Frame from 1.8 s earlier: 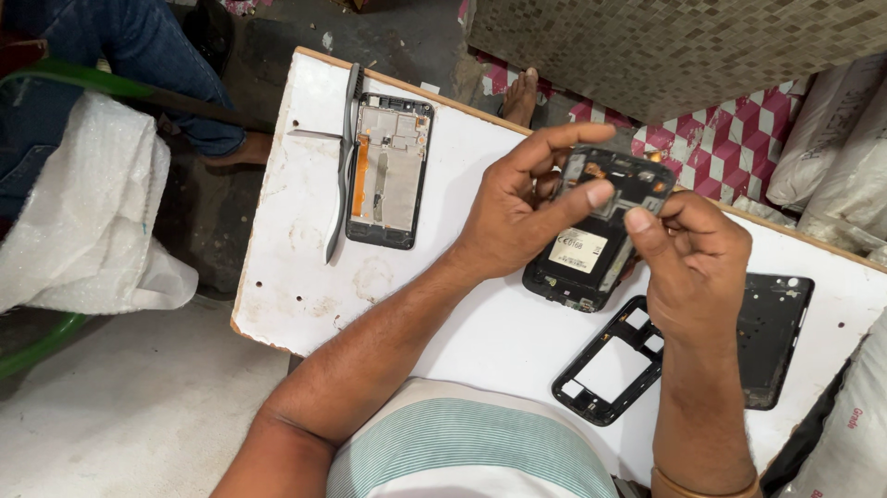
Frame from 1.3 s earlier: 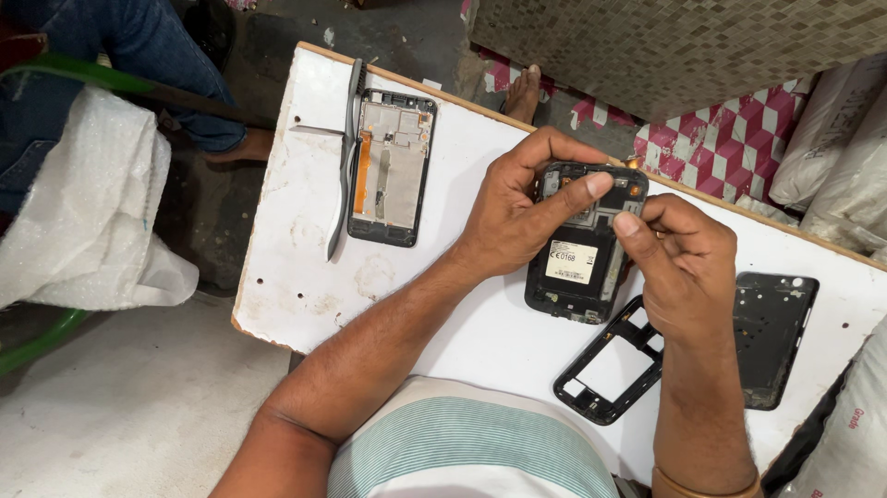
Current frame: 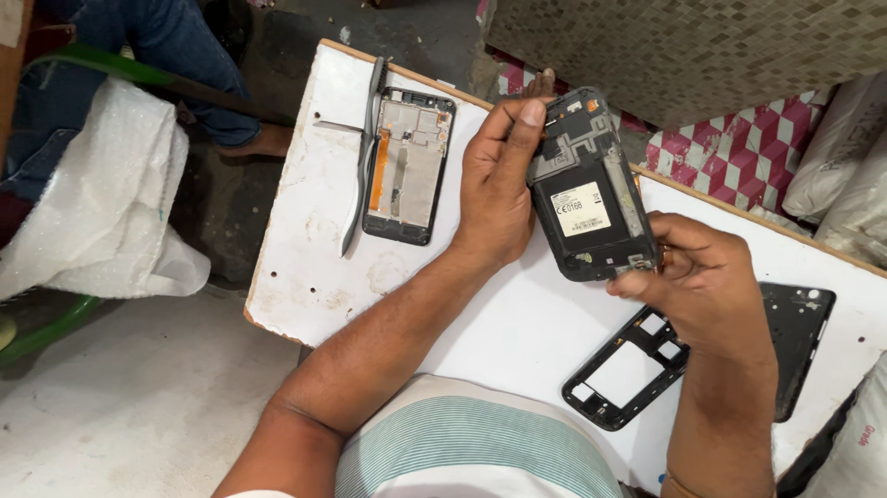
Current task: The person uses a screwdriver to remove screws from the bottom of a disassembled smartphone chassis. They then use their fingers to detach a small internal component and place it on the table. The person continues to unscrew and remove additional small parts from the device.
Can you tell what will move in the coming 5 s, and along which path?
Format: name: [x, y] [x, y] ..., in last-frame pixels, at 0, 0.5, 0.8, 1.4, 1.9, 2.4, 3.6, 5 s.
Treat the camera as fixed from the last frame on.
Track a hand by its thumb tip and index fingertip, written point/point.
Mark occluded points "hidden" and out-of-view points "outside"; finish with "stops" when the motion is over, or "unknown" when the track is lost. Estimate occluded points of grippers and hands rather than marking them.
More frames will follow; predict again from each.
black phone chassis with white label: [589, 187] [693, 175] [716, 199] [725, 184] [701, 192] [695, 202] [698, 233] [499, 252]
copper-colored screwdriver: [649, 221] [760, 219] [789, 217] [756, 253] [738, 258] [738, 266] [780, 232] [665, 309]
left hand: [528, 114]/[558, 117] [593, 149]/[601, 159] [614, 181]/[631, 192] [618, 198]/[638, 208] [594, 171]/[629, 201] [594, 174]/[628, 203] [620, 234]/[643, 242] [479, 304]/[474, 232]
right hand: [621, 276]/[619, 240] [805, 201]/[742, 210] [861, 212]/[776, 217] [856, 226]/[752, 212] [854, 217]/[736, 212] [841, 223]/[740, 200] [864, 241]/[771, 235] [618, 318]/[632, 308]

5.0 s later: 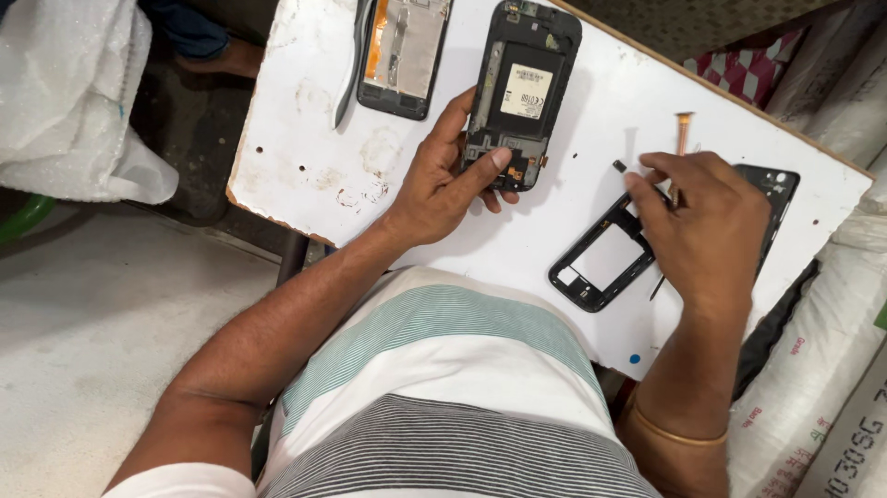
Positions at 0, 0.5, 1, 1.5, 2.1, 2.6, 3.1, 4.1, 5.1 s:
black phone chassis with white label: [523, 97] [523, 97] [522, 105] [538, 117] [556, 123] [560, 126] [560, 124] [559, 131] [557, 130]
copper-colored screwdriver: [681, 155] [620, 144] [617, 142] [777, 178] [607, 173] [609, 172] [599, 177] [595, 186] [593, 189]
small black phone component: [618, 166] [579, 161] [582, 162] [718, 164] [726, 160] stops
left hand: [501, 153]/[496, 84] [503, 153]/[498, 87] [507, 156]/[502, 91] [514, 169]/[516, 100] [515, 176]/[526, 106] [525, 190]/[528, 105] [525, 190]/[528, 106] [499, 151]/[531, 112] [486, 138]/[527, 109]
right hand: [633, 173]/[647, 160] [586, 172]/[594, 161] [586, 172]/[593, 167] [719, 187]/[737, 173] [571, 190]/[572, 180] [569, 191]/[572, 183] [564, 195]/[565, 192] [581, 203]/[573, 198] [581, 202]/[571, 196]

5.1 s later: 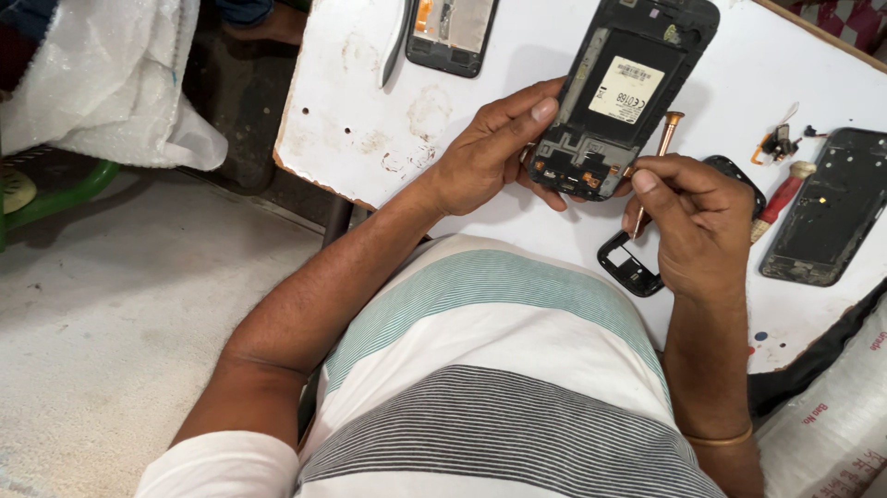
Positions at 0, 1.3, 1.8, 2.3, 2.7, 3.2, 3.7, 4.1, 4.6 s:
black phone chassis with white label: [621, 97] [605, 82] [605, 82] [603, 82] [602, 82] [602, 77] stops
copper-colored screwdriver: [657, 163] [681, 254] [673, 255] [712, 275] [726, 279] [704, 132] [720, 81] [775, 25] outside
black phone midframe with cutouts: [679, 225] [685, 225] [671, 216] [704, 230] [714, 235] [700, 227] stops
left hand: [542, 105]/[587, 73] [526, 91]/[574, 58] [529, 87]/[578, 57] [529, 91]/[576, 58] [529, 91]/[577, 58] [525, 85]/[577, 57] stops
right hand: [643, 177]/[630, 171] [620, 282]/[647, 255] [626, 291]/[643, 255] [661, 304]/[677, 273] [664, 307]/[691, 273] [690, 150]/[681, 130] [683, 114]/[675, 99] [731, 62]/[738, 15] [745, 19]/outside

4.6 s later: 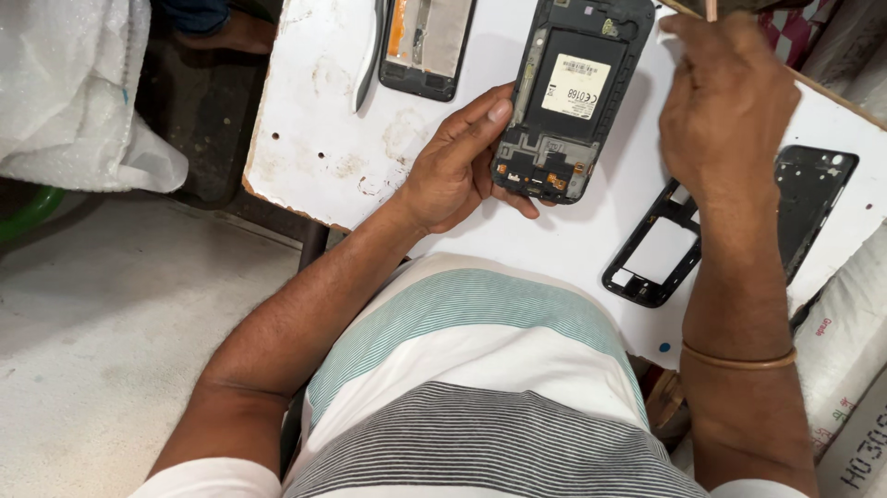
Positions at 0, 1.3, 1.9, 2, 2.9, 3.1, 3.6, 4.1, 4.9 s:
copper-colored screwdriver: [712, 14] hidden [681, 11] [671, 16] [780, 61] [729, 54] [659, 78] [729, 85] [709, 51]
right hand: [698, 49]/[676, 7] [694, 42]/outside [665, 41]/[653, 9] [660, 49]/[652, 21] [738, 62]/[731, 54] [681, 79]/[681, 62] [649, 102]/[641, 71] [675, 97]/[677, 84] [655, 92]/[665, 89]

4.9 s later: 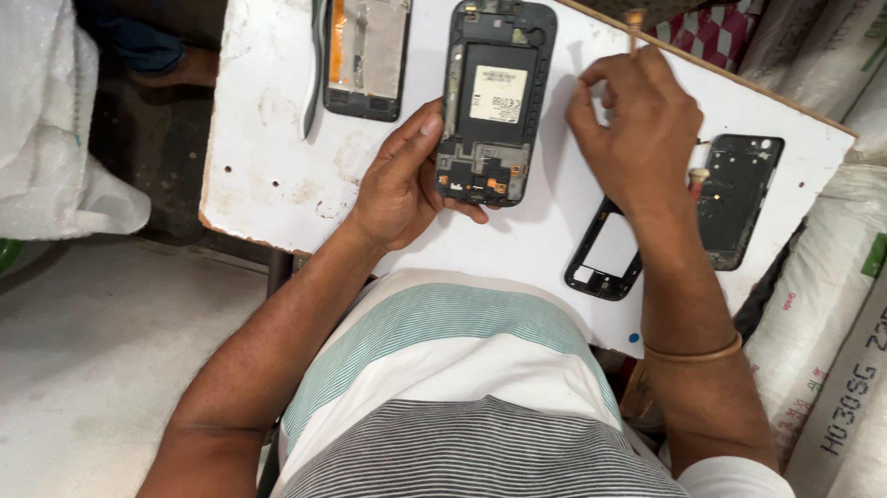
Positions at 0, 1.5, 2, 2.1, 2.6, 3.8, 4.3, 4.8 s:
black phone chassis with white label: [495, 104] [483, 96] [480, 103] [474, 112] [481, 130] [515, 155] [521, 175] [522, 193]
copper-colored screwdriver: [633, 44] [857, 209] [761, 299] [726, 331] hidden [640, 240] [636, 257] [617, 221]
black phone midframe with cutouts: [614, 238] [614, 238] [614, 238] [614, 238] [614, 238] [626, 235] [638, 240] [631, 249]
left hand: [429, 119]/[478, 94] [422, 115]/[474, 99] [414, 120]/[463, 100] [410, 127]/[457, 111] [408, 129]/[466, 116] [490, 197]/[503, 176] [494, 209]/[492, 172] [495, 206]/[500, 185]
right hand: [590, 87]/[598, 84] [805, 203]/[809, 191] [786, 218]/[790, 208] [705, 245]/[709, 237] [494, 367]/[501, 376] [573, 271]/[605, 259] [594, 278]/[610, 281] [588, 219]/[585, 209]

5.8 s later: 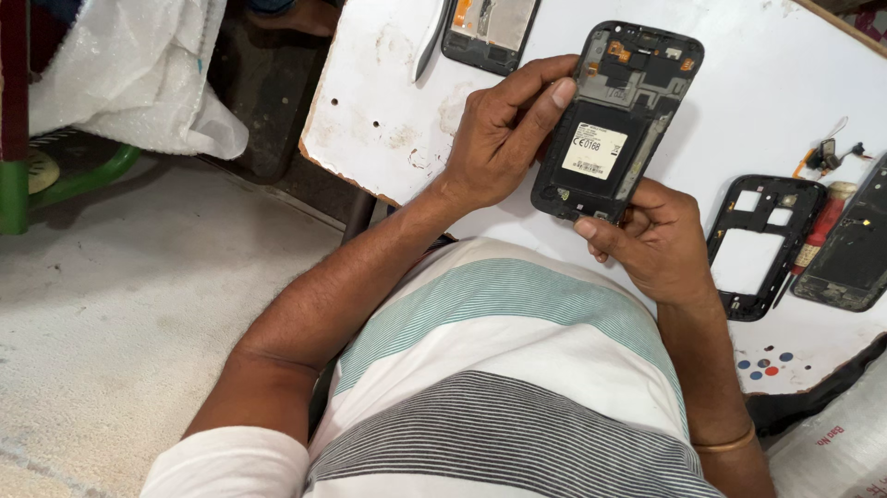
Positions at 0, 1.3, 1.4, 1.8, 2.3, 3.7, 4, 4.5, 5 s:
black phone chassis with white label: [617, 125] [628, 101] [629, 104] [601, 117] [602, 122] [593, 93] [595, 94] [603, 89] [603, 91]
copper-colored screwdriver: [615, 232] [617, 218] [619, 214] [614, 211] [610, 235] [613, 231] [620, 226] [679, 198] [662, 193]
left hand: [563, 95]/[590, 65] [569, 108]/[577, 105] [573, 112]/[575, 110] [545, 78]/[561, 106] [532, 78]/[562, 102] [551, 79]/[548, 81] [565, 102]/[565, 64] [574, 108]/[582, 65] [574, 110]/[580, 68]
right hand: [584, 223]/[586, 204] [593, 203]/[595, 183] [588, 201]/[590, 185] [575, 207]/[578, 189] [605, 191]/[587, 185] [617, 185]/[594, 182] [607, 188]/[600, 189] [610, 196]/[632, 190] [601, 191]/[613, 174]

